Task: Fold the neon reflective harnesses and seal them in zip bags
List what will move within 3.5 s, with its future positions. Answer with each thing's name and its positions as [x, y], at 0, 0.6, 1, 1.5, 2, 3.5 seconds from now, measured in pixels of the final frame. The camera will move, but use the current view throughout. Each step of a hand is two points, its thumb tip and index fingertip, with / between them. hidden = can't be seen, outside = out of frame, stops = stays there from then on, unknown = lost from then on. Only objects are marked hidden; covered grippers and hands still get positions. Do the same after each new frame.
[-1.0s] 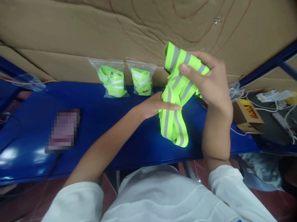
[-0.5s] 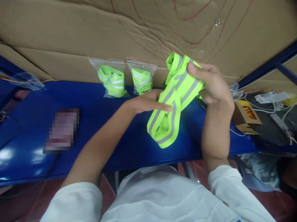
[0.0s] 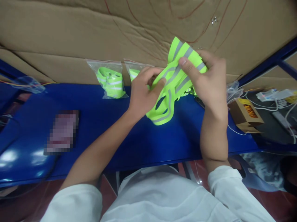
neon reflective harness: [174, 80] [177, 76] [171, 86] [168, 97] [154, 103] [166, 71]
left hand: [171, 78]/[167, 75] [168, 96]/[163, 63] [173, 108]/[174, 89] [170, 116]/[171, 105] [169, 109]/[166, 97] [168, 91]/[153, 41]
right hand: [179, 57]/[181, 63] [185, 56]/[185, 59] [171, 71]/[170, 67] [168, 73]/[164, 77] [153, 104]/[149, 80] [161, 69]/[169, 49]

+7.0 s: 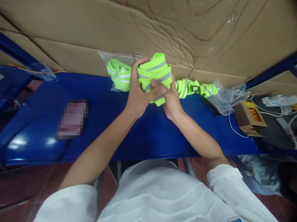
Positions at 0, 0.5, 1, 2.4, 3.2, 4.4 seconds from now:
neon reflective harness: [155, 75] [142, 114] [143, 133] [159, 149] [151, 131] [163, 132]
clear zip bag: hidden hidden [217, 111] [175, 122] [152, 108] [137, 128]
right hand: [155, 77]/[161, 71] [211, 108]/[207, 102] [222, 112]/[223, 107] [173, 147]/[169, 143] [148, 150]/[151, 131] [170, 128]/[165, 123]

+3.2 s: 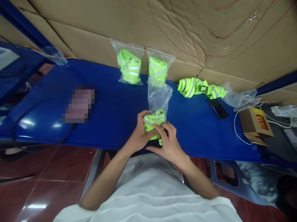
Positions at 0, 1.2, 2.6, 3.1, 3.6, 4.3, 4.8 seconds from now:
neon reflective harness: [155, 125] [166, 127] [166, 114] [165, 109] [142, 106] [136, 107] [165, 126]
clear zip bag: [159, 102] [142, 120] [144, 111] [153, 107] [146, 107] [141, 106] [165, 124]
left hand: [160, 129]/[151, 114] [158, 129]/[168, 111] [163, 118]/[176, 95] [166, 112]/[177, 93] [167, 117]/[179, 99] [161, 111]/[161, 100] [155, 119]/[158, 116]
right hand: [149, 143]/[155, 125] [174, 124]/[170, 119] [167, 115]/[165, 108] [167, 113]/[166, 104] [163, 127]/[159, 126] [153, 130]/[152, 120] [178, 118]/[178, 118]

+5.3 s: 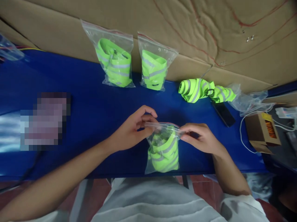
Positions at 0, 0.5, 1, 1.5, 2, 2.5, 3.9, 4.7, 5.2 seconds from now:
neon reflective harness: [164, 152] [157, 164] [152, 156] [145, 159] [146, 156] [151, 150] [156, 157] [158, 165] [159, 169]
clear zip bag: [163, 147] [158, 157] [153, 149] [147, 152] [148, 150] [151, 143] [155, 151] [156, 159] [158, 164]
left hand: [160, 130]/[156, 118] [167, 150]/[167, 124] [164, 132]/[165, 124] [162, 135]/[167, 130] [160, 132]/[165, 128] [158, 126]/[165, 126] [164, 132]/[171, 131] [168, 138]/[167, 122] [173, 156]/[170, 123]
right hand: [180, 138]/[179, 136] [184, 138]/[180, 134] [179, 149]/[175, 138] [174, 154]/[171, 150] [175, 162]/[175, 152] [174, 132]/[176, 129] [170, 133]/[172, 134] [166, 138]/[168, 140] [164, 141]/[166, 141]

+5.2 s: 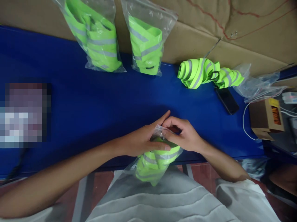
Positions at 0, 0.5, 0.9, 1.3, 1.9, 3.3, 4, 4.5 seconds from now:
neon reflective harness: [157, 162] [155, 164] [152, 164] [158, 157] [157, 154] [157, 149] [154, 141] [132, 98]
clear zip bag: [155, 157] [154, 159] [152, 159] [156, 152] [155, 150] [155, 145] [152, 136] [132, 93]
left hand: [172, 148]/[168, 112] [174, 152]/[169, 112] [174, 151]/[170, 112] [167, 127]/[166, 119] [161, 120]/[160, 121] [159, 118]/[160, 120] [149, 106]/[149, 108] [120, 85]/[112, 67]
right hand: [162, 133]/[164, 132] [160, 133]/[161, 132] [159, 132]/[161, 132] [164, 125]/[163, 123] [163, 126]/[163, 126] [164, 123]/[165, 123] [171, 118]/[169, 115] [212, 87]/[231, 68]

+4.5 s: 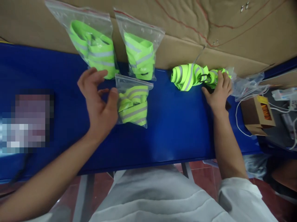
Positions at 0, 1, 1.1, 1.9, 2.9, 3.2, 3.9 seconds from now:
neon reflective harness: [218, 78] [155, 115] [151, 114] [142, 113] [118, 96] [105, 92] [140, 115]
left hand: [117, 91]/[110, 76] [158, 125]/[153, 105] [153, 120]/[146, 100] [157, 132]/[160, 110] [82, 75]/[82, 67] unknown
right hand: [204, 88]/[219, 71] [176, 114]/[173, 100] [170, 123]/[176, 102] [150, 140]/[154, 114] [189, 109]/[188, 99] [160, 122]/[158, 107] [183, 116]/[188, 99]

